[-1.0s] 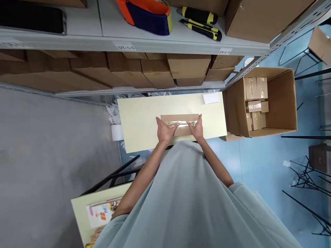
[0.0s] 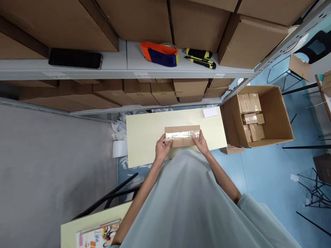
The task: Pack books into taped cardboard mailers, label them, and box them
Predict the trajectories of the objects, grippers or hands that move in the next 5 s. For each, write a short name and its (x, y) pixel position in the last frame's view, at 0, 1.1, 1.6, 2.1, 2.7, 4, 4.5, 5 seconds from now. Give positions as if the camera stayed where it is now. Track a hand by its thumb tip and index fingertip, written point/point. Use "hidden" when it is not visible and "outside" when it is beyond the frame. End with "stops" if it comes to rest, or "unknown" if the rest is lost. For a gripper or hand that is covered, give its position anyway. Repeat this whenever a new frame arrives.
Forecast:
small taped cardboard mailer: (182, 136) (181, 129) (184, 135) (183, 130) (182, 127) stops
white shipping label with yellow corner: (210, 112) (210, 112) (210, 112) (210, 112) (209, 112) (203, 111) (198, 113) (199, 113)
left hand: (171, 139)/(167, 133) (164, 136)/(160, 129) (171, 129)/(164, 122) (174, 118)/(168, 111) (200, 123)/(201, 118) (201, 105)/(200, 109) (194, 112)/(193, 109) (195, 114)/(195, 111)
right hand: (193, 135)/(200, 128) (199, 132)/(199, 125) (196, 124)/(197, 118) (203, 117)/(204, 113) (216, 116)/(213, 115) (204, 116)/(198, 111) (205, 115)/(202, 110) (205, 116)/(202, 110)

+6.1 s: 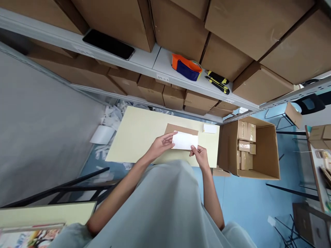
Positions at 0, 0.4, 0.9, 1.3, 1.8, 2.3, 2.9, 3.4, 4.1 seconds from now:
white shipping label with yellow corner: (185, 141) (187, 136) (174, 131) (168, 133) (173, 139) (177, 141) (179, 140) (173, 145) (181, 143)
glossy white label backing sheet: hidden hidden hidden hidden hidden hidden hidden (171, 147) (143, 137)
left hand: (177, 143)/(177, 133) (169, 140)/(173, 139) (157, 135)/(157, 138) (165, 139)/(167, 129) (174, 148)/(176, 141) (177, 152)/(178, 146) (177, 151)/(178, 148) (164, 141)/(165, 145) (124, 134)/(123, 137)
right hand: (191, 146)/(190, 154) (195, 143)/(191, 153) (182, 140)/(182, 148) (170, 141)/(173, 144) (177, 146)/(176, 145) (179, 149)/(178, 148) (179, 149)/(176, 152) (182, 149)/(182, 153) (197, 144)/(196, 147)

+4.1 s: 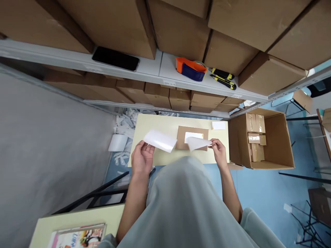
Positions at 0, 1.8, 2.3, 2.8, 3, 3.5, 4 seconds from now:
white shipping label with yellow corner: (197, 143) (194, 140) (209, 140) (207, 142) (203, 144) (195, 146) (194, 138)
left hand: (144, 141)/(144, 144) (188, 148)/(187, 147) (202, 159)/(202, 157) (200, 161)/(199, 155) (195, 154)/(192, 148) (194, 148)/(191, 151) (195, 142)/(193, 144)
right hand: (212, 142)/(211, 145) (222, 223)/(218, 241) (220, 141)/(217, 142) (211, 145)/(211, 148) (208, 150)/(206, 152) (201, 143)/(201, 145) (198, 133)/(197, 135)

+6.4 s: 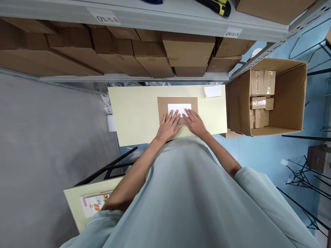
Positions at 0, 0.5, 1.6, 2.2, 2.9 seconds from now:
small taped cardboard mailer: (178, 110) (178, 110) (178, 110) (177, 112) (222, 126)
white shipping label with yellow corner: (179, 110) (179, 112) (179, 112) (179, 112) (224, 129)
left hand: (183, 125)/(182, 115) (194, 203)/(214, 191) (170, 147)/(172, 136) (166, 121)/(161, 117) (204, 127)/(202, 119)

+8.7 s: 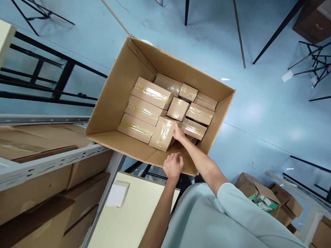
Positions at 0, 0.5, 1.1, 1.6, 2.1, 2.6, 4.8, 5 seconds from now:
small taped cardboard mailer: (163, 134) (164, 134) (165, 134) (155, 152) (155, 152) hidden hidden hidden
left hand: (178, 158)/(180, 154) (179, 158)/(180, 156) (178, 158)/(180, 156) (177, 164)/(180, 163) outside outside unknown
right hand: (174, 132)/(174, 121) (174, 133)/(173, 122) (175, 133)/(176, 121) (182, 166)/(183, 151) outside outside outside outside

